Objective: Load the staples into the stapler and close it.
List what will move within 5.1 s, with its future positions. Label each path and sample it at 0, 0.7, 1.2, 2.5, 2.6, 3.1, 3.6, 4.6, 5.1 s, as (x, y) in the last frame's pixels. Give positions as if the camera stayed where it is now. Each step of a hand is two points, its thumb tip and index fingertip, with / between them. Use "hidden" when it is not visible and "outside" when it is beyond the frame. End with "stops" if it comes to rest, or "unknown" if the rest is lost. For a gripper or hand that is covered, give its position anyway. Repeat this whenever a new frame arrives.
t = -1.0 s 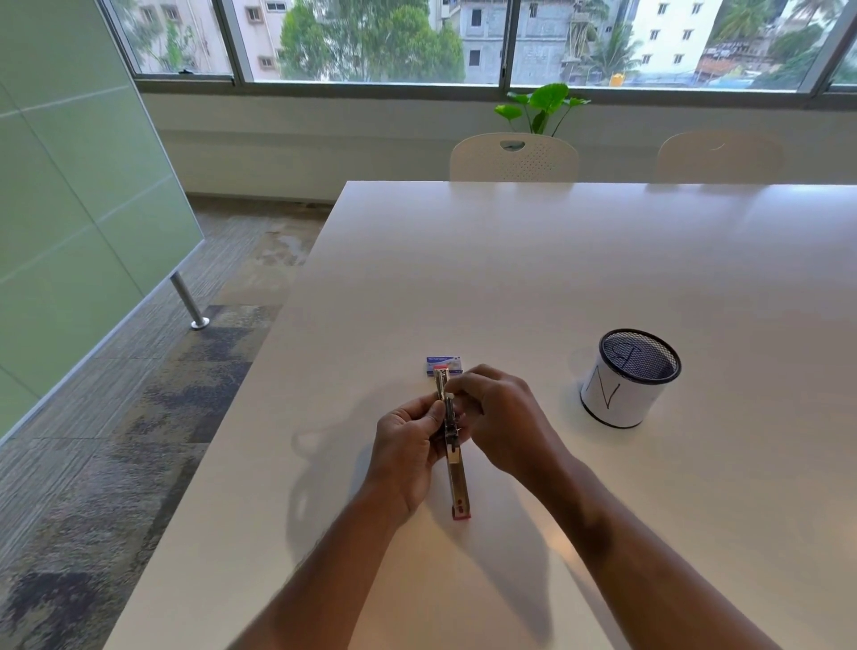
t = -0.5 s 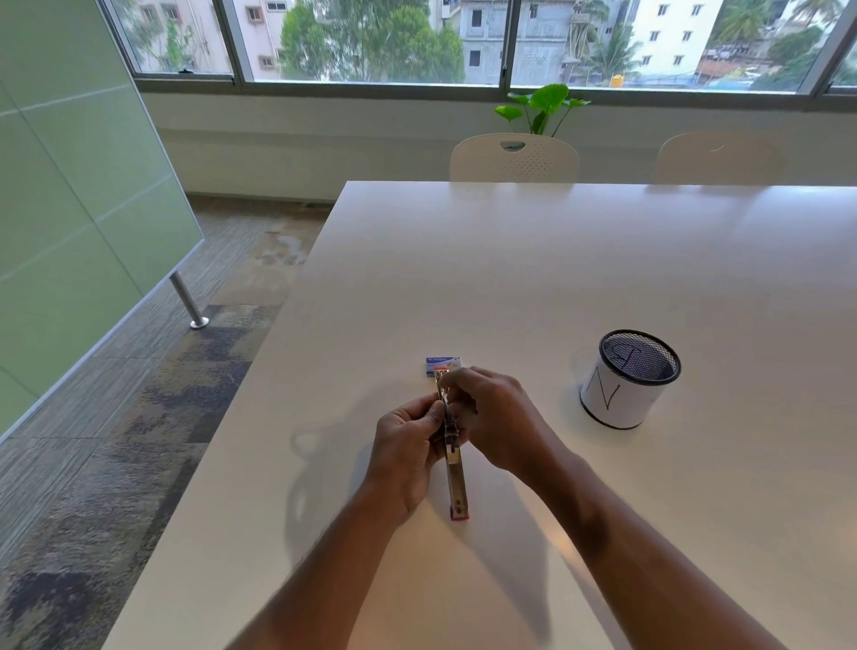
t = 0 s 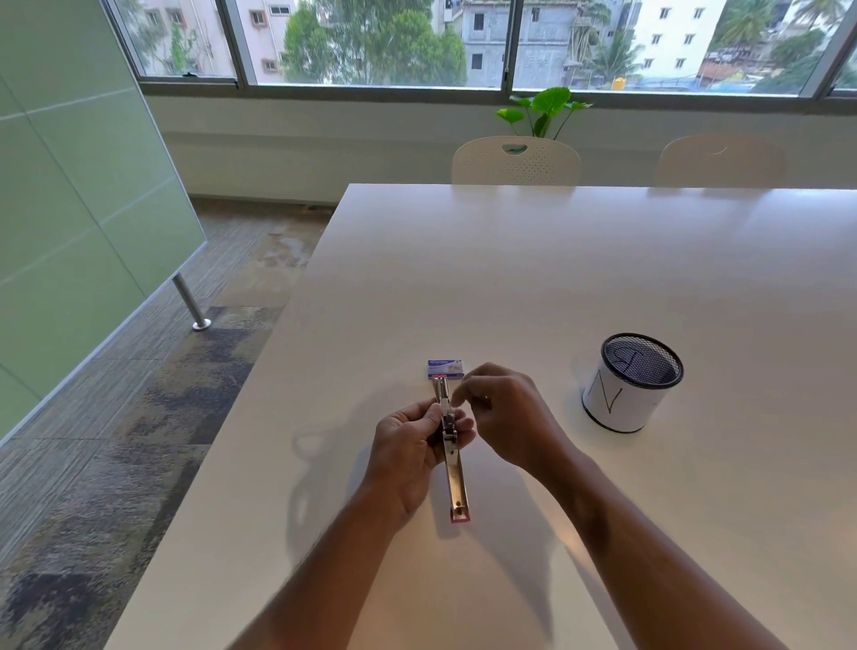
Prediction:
small metal stapler with red tip: (450, 442) (450, 445) (451, 446) (450, 432) (451, 413) (452, 402) (460, 408) (459, 420) (444, 398)
left hand: (435, 410)/(449, 401) (436, 412)/(452, 405) (437, 410)/(453, 402) (437, 409)/(453, 402) (438, 410)/(454, 399) (441, 412)/(459, 399) (437, 386)/(454, 388) (447, 383)/(460, 385) (427, 380)/(447, 377)
right hand: (469, 402)/(454, 403) (465, 412)/(441, 399) (461, 412)/(456, 406) (454, 452)/(451, 438) (456, 427)/(451, 418) (452, 374)/(445, 392) (462, 373)/(443, 385) (462, 393)/(449, 390) (449, 422)/(449, 390)

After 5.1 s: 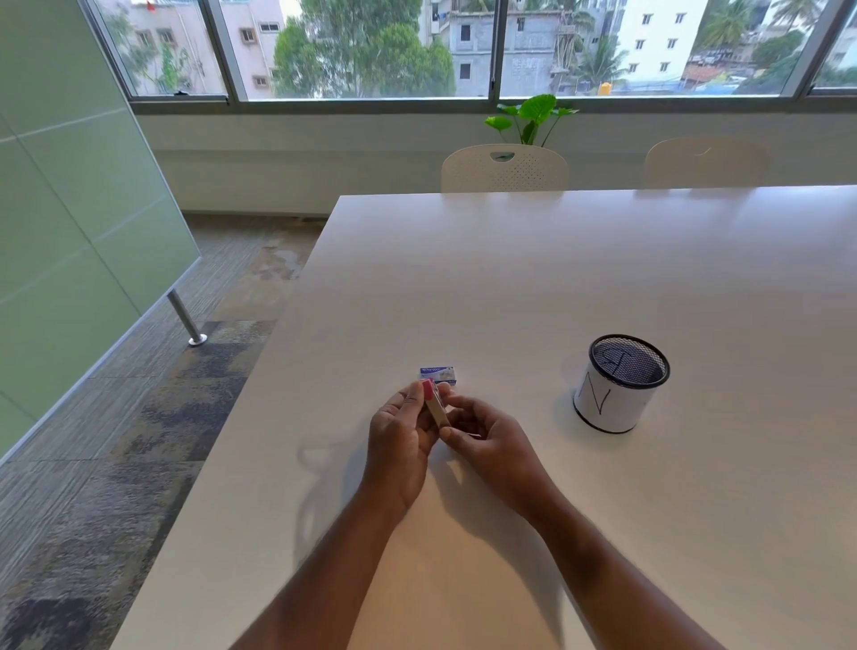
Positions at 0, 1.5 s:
small metal stapler with red tip: (435, 405) (449, 423)
left hand: (418, 388)/(438, 384) (443, 434)/(429, 398)
right hand: (441, 429)/(440, 397) (470, 435)/(459, 405)

